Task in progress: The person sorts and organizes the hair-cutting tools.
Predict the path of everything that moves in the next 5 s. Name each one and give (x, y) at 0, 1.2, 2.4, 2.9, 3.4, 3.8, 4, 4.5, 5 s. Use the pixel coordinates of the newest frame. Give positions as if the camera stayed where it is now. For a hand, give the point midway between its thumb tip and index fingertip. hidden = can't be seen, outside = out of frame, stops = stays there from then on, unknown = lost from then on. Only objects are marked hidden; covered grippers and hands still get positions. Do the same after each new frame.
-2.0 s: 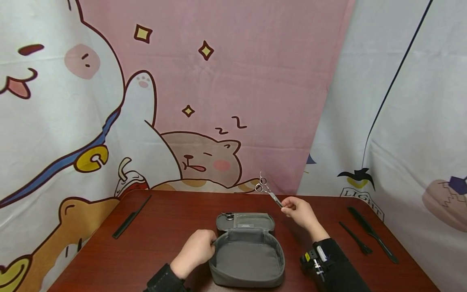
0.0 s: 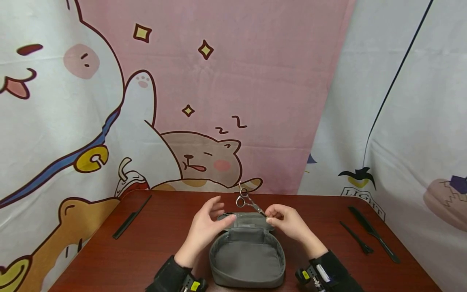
silver hair scissors: (250, 203) (241, 224) (238, 222) (236, 222) (225, 221) (218, 220) (214, 220) (210, 221) (207, 220)
left hand: (229, 207) (235, 214) (231, 217) (228, 218) (216, 217) (207, 216) (204, 217) (199, 218) (195, 218)
right hand: (269, 220) (264, 230) (262, 227) (262, 220) (270, 216) (273, 216) (275, 217) (277, 218) (276, 221)

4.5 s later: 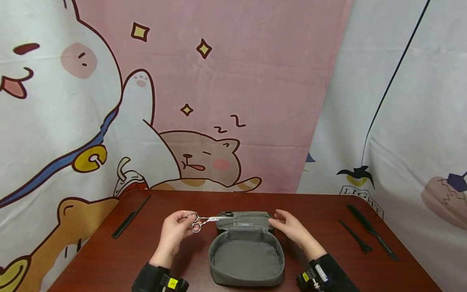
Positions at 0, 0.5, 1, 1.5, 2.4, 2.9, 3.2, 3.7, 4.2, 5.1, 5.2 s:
silver hair scissors: (209, 220) (206, 220) (204, 222) (205, 222) (206, 222) (208, 220) (211, 220) (217, 219) (222, 219) (229, 219) (229, 219)
left hand: (198, 217) (194, 218) (191, 218) (192, 218) (194, 220) (196, 220) (199, 219) (205, 219) (210, 219) (216, 218) (216, 218)

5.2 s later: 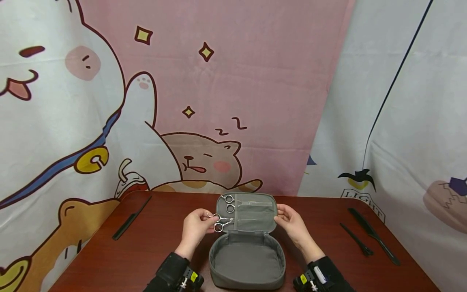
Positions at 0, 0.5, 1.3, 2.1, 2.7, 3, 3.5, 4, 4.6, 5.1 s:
left hand: (217, 220) (220, 219) (226, 219) (225, 217) (222, 219) (224, 230) (220, 242) (219, 247) (217, 253) (216, 254)

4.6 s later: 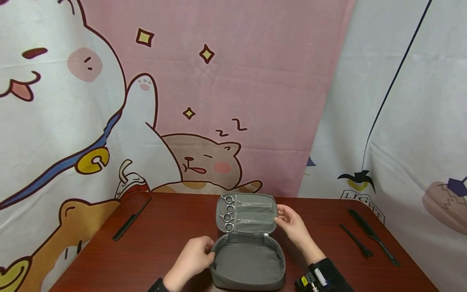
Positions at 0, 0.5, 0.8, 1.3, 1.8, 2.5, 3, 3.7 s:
right hand: (277, 214) (276, 215) (276, 218) (275, 221) (276, 223) (279, 220) (288, 220) (304, 221)

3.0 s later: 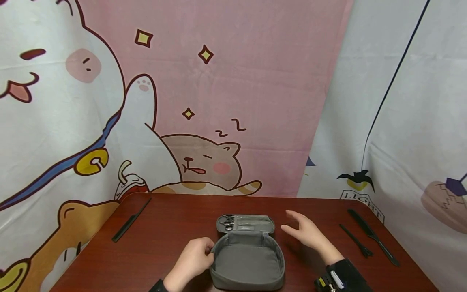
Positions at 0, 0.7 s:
right hand: (287, 220) (304, 221)

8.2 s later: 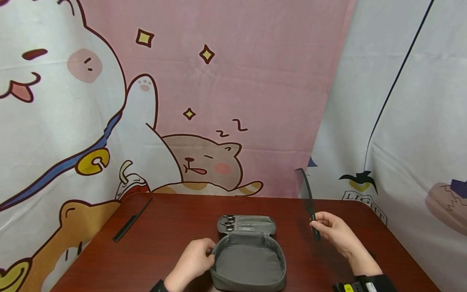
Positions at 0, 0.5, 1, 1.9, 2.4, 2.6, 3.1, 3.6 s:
wide black comb with handle: (309, 201) (289, 201) (275, 204) (257, 223) (250, 226) (249, 227) stops
left hand: (217, 256) (220, 245) (230, 219) (247, 206) (250, 210) (249, 211) (247, 217) (243, 219)
right hand: (314, 222) (295, 225) (282, 229) (269, 245) (264, 249) (263, 250) (262, 250) (259, 247)

